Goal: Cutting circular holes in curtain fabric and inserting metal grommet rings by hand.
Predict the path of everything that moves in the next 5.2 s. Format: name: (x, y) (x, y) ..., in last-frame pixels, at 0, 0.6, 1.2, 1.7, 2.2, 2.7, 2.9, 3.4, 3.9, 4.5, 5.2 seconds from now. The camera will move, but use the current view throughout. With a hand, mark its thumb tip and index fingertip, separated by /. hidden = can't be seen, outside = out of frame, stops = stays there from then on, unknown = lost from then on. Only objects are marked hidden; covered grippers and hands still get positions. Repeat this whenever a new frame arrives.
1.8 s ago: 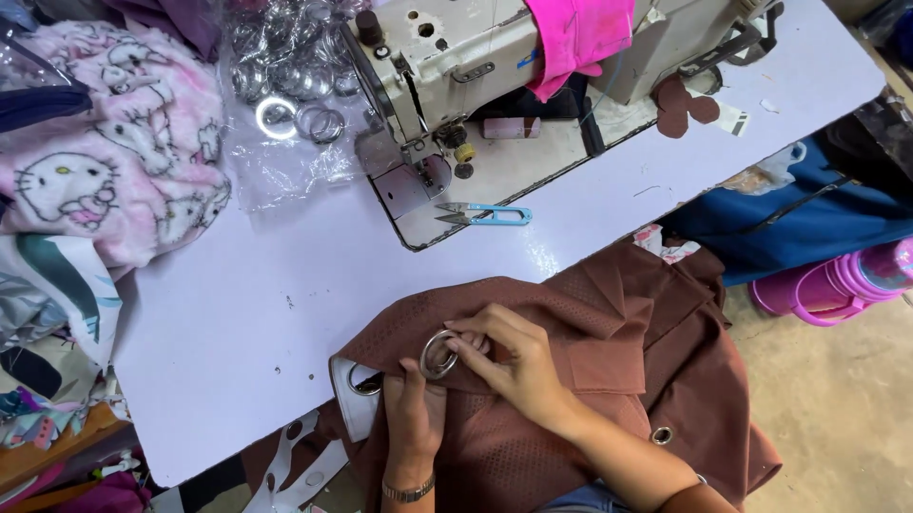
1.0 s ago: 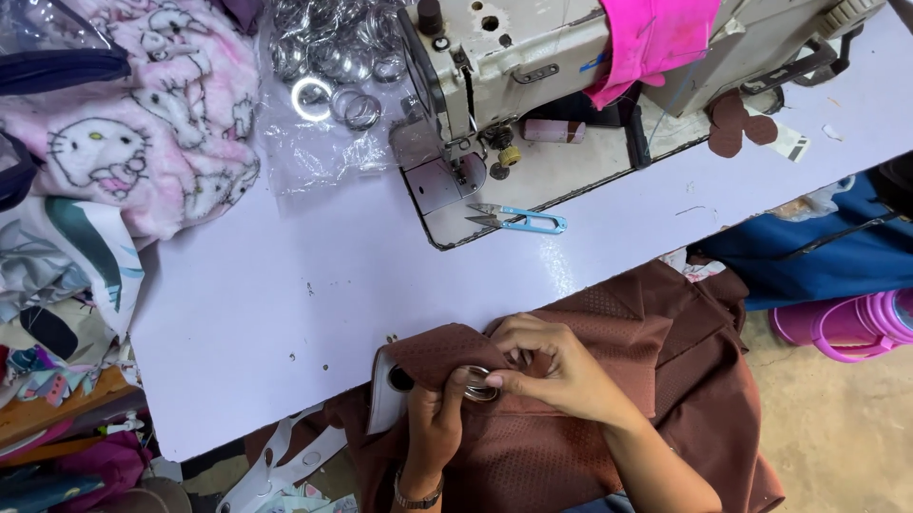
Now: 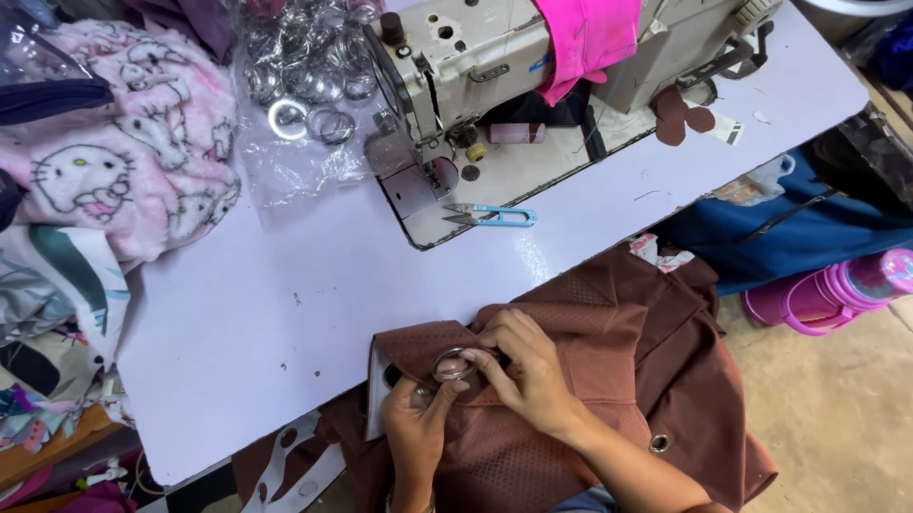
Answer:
brown curtain fabric: (588, 388) (594, 388) (597, 385) (602, 382) (603, 384) (597, 383) (597, 385) (581, 380) (561, 381) (561, 403) (530, 388)
silver metal grommet ring: (455, 368) (461, 361) (432, 380) (436, 368) (435, 376) (442, 371) (441, 369) (317, 419) (347, 353) (302, 348) hidden
blue thread snips: (491, 217) (491, 217) (491, 217) (491, 217) (491, 217) (491, 217) (491, 217) (491, 217) (491, 217) (480, 213) (461, 283)
left hand: (465, 382)/(447, 364) (471, 380)/(455, 359) (443, 381)/(438, 378) (427, 375)/(429, 366) (425, 382)/(412, 367) (431, 385)/(422, 369) (443, 388)/(430, 374) (302, 444)/(292, 414) (433, 387)/(417, 353) (411, 378)/(395, 339) (391, 291)/(343, 265)
right hand: (467, 351)/(478, 353) (476, 355)/(487, 347) (458, 371)/(471, 368) (456, 360)/(476, 358) (457, 369)/(473, 363) (450, 374)/(467, 368) (452, 364)/(470, 363) (500, 398)/(477, 351) (664, 364)/(632, 317) (483, 219)/(485, 201) (465, 284)/(455, 273)

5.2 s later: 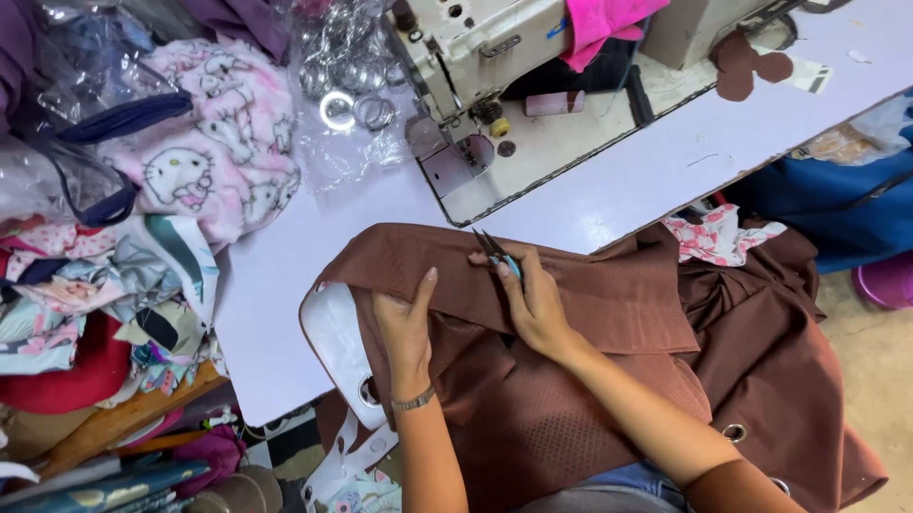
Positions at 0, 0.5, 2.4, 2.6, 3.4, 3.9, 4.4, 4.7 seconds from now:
brown curtain fabric: (571, 363) (557, 364) (520, 323) (524, 324) (538, 334) (542, 349) (533, 352) (541, 355)
blue thread snips: (499, 259) (491, 281) hidden hidden hidden (664, 349) (551, 345) (551, 354)
left hand: (433, 268)/(391, 244) (418, 290)/(404, 272) (420, 297)/(395, 271) (419, 293)/(393, 267) (470, 308)/(437, 277) (442, 313)/(465, 280) (515, 324)/(518, 339) (518, 328)/(522, 330)
right hand: (502, 260)/(493, 250) (487, 282)/(477, 269) unknown

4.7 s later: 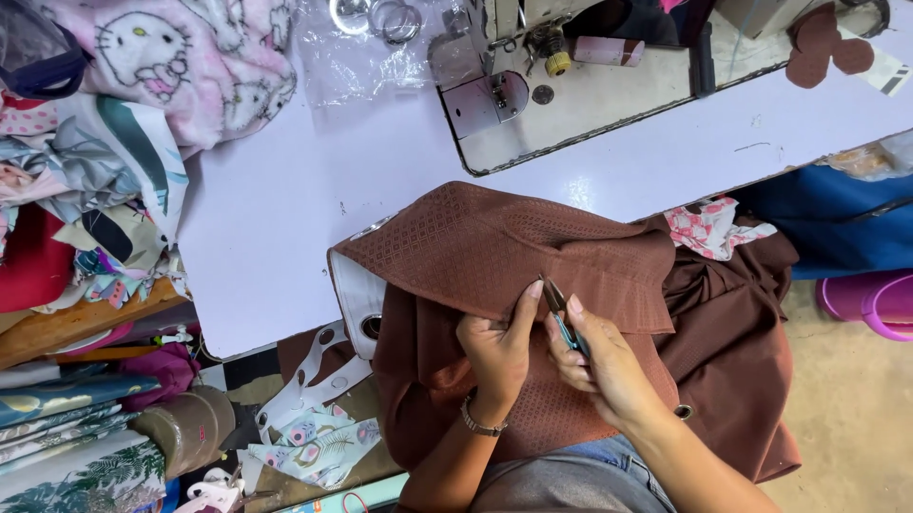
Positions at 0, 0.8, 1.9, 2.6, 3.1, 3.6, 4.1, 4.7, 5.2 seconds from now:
brown curtain fabric: (556, 321) (568, 333) (568, 338) (561, 342) (560, 347) (569, 356) stops
silver metal grommet ring: hidden (362, 237) (363, 240) (353, 243) (362, 245) (373, 248) (380, 250) (387, 249) (396, 247)
blue thread snips: (564, 321) (559, 307) (560, 301) (552, 290) (555, 291) (569, 296) (578, 294) (582, 293) (568, 304)
left hand: (537, 289)/(539, 292) (528, 305)/(514, 287) (485, 305)/(492, 336) (472, 301)/(458, 265) (487, 307)/(474, 273) (502, 316)/(477, 282) (506, 316)/(487, 285) (513, 324)/(497, 291) (521, 327)/(508, 297)
right hand: (568, 302)/(551, 340) (556, 288)/(554, 328) (558, 294)/(563, 336) (551, 282)/(565, 331) (552, 288)/(576, 329) (558, 298)/(596, 331) (556, 303)/(604, 329) (552, 320)/(602, 314) (550, 318)/(600, 301)

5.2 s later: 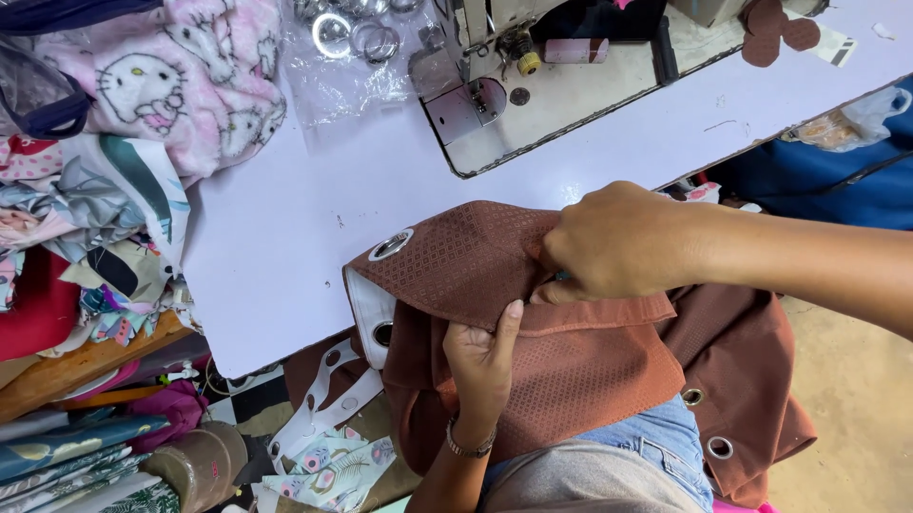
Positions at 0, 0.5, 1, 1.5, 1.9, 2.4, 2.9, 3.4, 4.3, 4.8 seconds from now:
blue thread snips: (556, 278) hidden hidden hidden (550, 262) (559, 276) (562, 292) (568, 294) (559, 306) (557, 316)
left hand: (516, 307)/(501, 281) (509, 309)/(501, 286) (499, 310)/(498, 297) (487, 307)/(484, 293) (487, 307)/(486, 295) (483, 307)/(483, 297) (484, 314)/(485, 305) (493, 281)/(504, 293) (479, 289)/(470, 255) (485, 287)/(514, 308)
right hand: (541, 293)/(587, 272) (537, 288)/(575, 273) (550, 285)/(582, 273) (573, 281)/(591, 291) (576, 274)/(600, 278) (575, 286)/(603, 266) (565, 298)/(590, 275) (562, 303)/(584, 277) (544, 316)/(582, 313) (541, 319)/(575, 330)

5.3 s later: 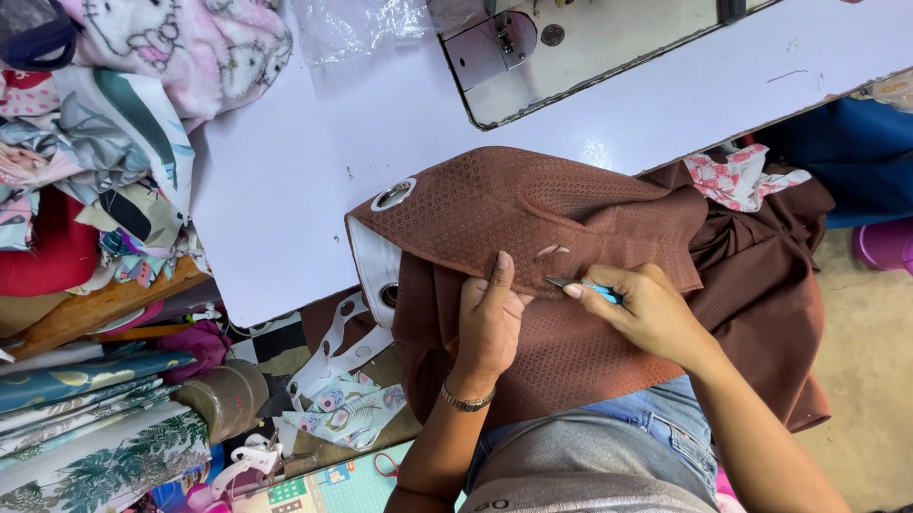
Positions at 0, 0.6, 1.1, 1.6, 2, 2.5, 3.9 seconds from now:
brown curtain fabric: (585, 282) (595, 283) (602, 285) (607, 284) (611, 287) (613, 287) (538, 283)
silver metal grommet ring: (394, 194) (392, 200) (392, 214) (395, 231) (403, 245) (407, 242) hidden
left hand: (513, 247)/(542, 239) (519, 243)/(549, 237) (531, 240)/(566, 241) (539, 238)/(576, 237) (546, 246)/(592, 251) (549, 241)/(602, 252) (453, 185)/(474, 170)
right hand: (572, 290)/(594, 309) (576, 292)/(598, 313) (577, 285)/(592, 310) (579, 277)/(584, 309) (584, 275)/(587, 306) (587, 276)/(591, 306) outside

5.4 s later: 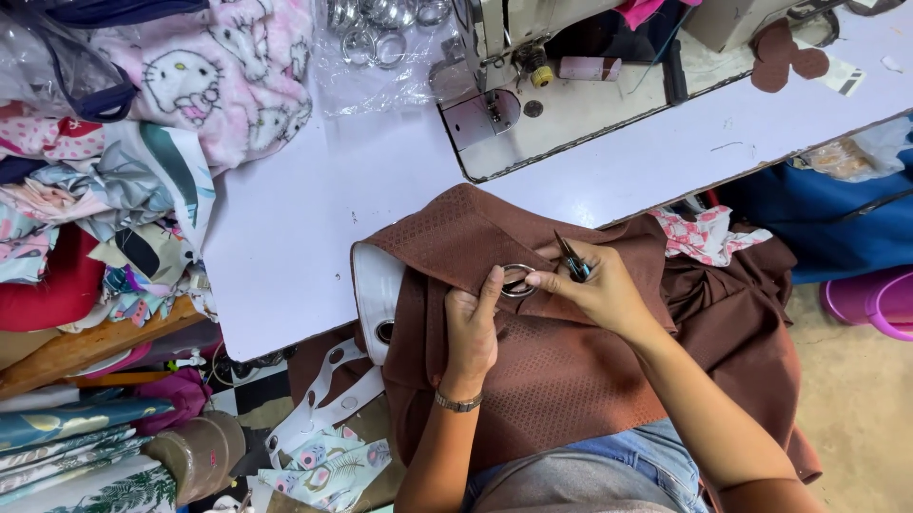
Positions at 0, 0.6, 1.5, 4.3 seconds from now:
blue thread snips: (573, 259) (577, 266) (624, 282) hidden
silver metal grommet ring: (515, 279) (517, 276) (496, 266) (456, 250)
left hand: (502, 267)/(515, 259) (538, 283)/(525, 274) (513, 263)/(506, 264) (455, 262)/(447, 253)
right hand: (527, 275)/(540, 261) (528, 266)/(541, 264) (584, 264)/(585, 255) unknown

